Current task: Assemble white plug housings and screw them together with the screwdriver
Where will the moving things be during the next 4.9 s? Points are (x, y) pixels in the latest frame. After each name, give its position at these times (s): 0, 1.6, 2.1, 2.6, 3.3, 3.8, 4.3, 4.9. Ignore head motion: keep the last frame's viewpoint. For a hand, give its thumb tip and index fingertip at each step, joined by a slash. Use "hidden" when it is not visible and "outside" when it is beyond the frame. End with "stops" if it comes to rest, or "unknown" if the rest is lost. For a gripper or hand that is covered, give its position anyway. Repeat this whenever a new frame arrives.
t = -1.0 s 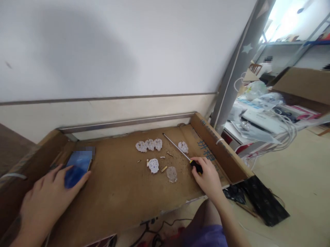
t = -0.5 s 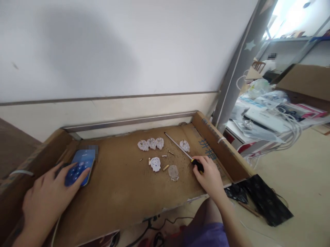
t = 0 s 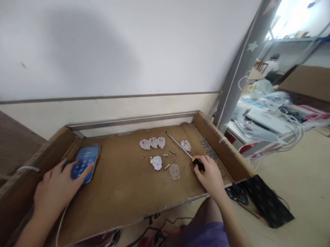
clear plastic plug cover: (175, 172) (175, 172) (175, 172) (175, 172) (175, 172) (175, 172) (175, 172) (166, 167)
left hand: (86, 166)/(78, 161) (96, 144)/(85, 142) (90, 155)/(80, 161) (110, 153)/(102, 155) (143, 170)/(143, 157) unknown

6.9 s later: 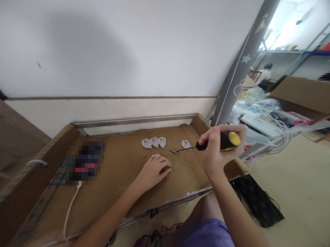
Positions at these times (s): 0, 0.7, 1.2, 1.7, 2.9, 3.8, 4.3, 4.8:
black and yellow screwdriver: (198, 146) (200, 145) (202, 143) (213, 148) (194, 155) (193, 151) (192, 145) (191, 139)
right hand: (214, 126)/(217, 133) (218, 124)/(221, 132) (224, 122)/(228, 129) (247, 119)/(253, 130) (223, 112)/(225, 126) (213, 105)/(218, 119) unknown

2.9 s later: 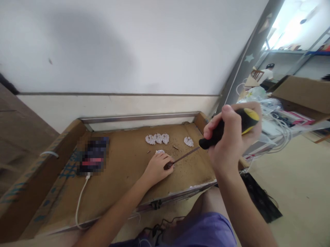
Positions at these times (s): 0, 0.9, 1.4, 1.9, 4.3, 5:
black and yellow screwdriver: (202, 145) (200, 141) (199, 136) (197, 132) hidden (189, 135)
right hand: (229, 105)/(231, 118) (220, 99)/(224, 112) unknown

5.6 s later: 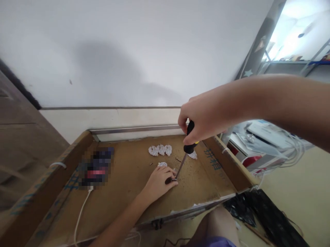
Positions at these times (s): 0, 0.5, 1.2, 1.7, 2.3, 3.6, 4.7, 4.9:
black and yellow screwdriver: (188, 150) (218, 134) (198, 167) stops
clear plastic plug cover: (172, 179) (171, 174) (170, 164) (178, 151) (177, 154) (170, 157) (186, 153) (184, 153)
white plug housing: (162, 166) (164, 168) stops
brass plug pin: (178, 160) (178, 160) hidden hidden hidden hidden (178, 158) (173, 153)
left hand: (177, 183)/(174, 182) (175, 176)/(173, 174) (171, 170)/(172, 166) (158, 164)/(161, 163) (161, 161)/(162, 161) (163, 155)/(166, 152) (177, 160)/(177, 159) (172, 155)/(173, 155)
right hand: (181, 91)/(190, 107) (224, 135)/(228, 126) (179, 164)/(178, 159) (179, 150)/(178, 147) (177, 153)/(177, 150) (171, 156)/(172, 152) (185, 150)/(189, 148) (184, 150)/(188, 148)

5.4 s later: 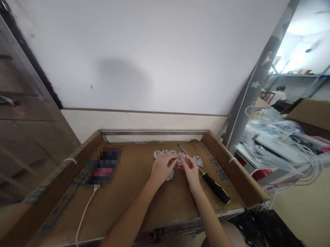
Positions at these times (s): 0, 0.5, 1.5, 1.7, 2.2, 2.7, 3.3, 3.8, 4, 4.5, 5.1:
right hand: (182, 158)/(183, 156) (180, 159)/(181, 155) (180, 161)/(177, 159) (181, 160)/(179, 158) (181, 160)/(179, 158) (180, 161)/(178, 159) stops

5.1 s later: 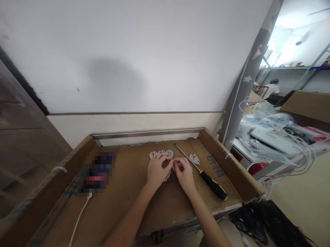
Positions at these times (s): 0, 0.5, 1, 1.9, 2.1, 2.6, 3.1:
clear plastic plug cover: (175, 165) (176, 162) (176, 161) (177, 158) (177, 158) (174, 159) (173, 161)
left hand: (171, 162)/(171, 161) (171, 161)/(172, 160) (170, 162)/(170, 158) (165, 170)/(166, 169) (166, 159)/(167, 157) (170, 159)/(171, 157) (170, 159)/(172, 158)
right hand: (175, 163)/(172, 162) (178, 159)/(178, 154) (178, 159)/(179, 153) (178, 159)/(179, 152) (177, 160)/(178, 152) (175, 162)/(176, 152) (174, 163)/(174, 153)

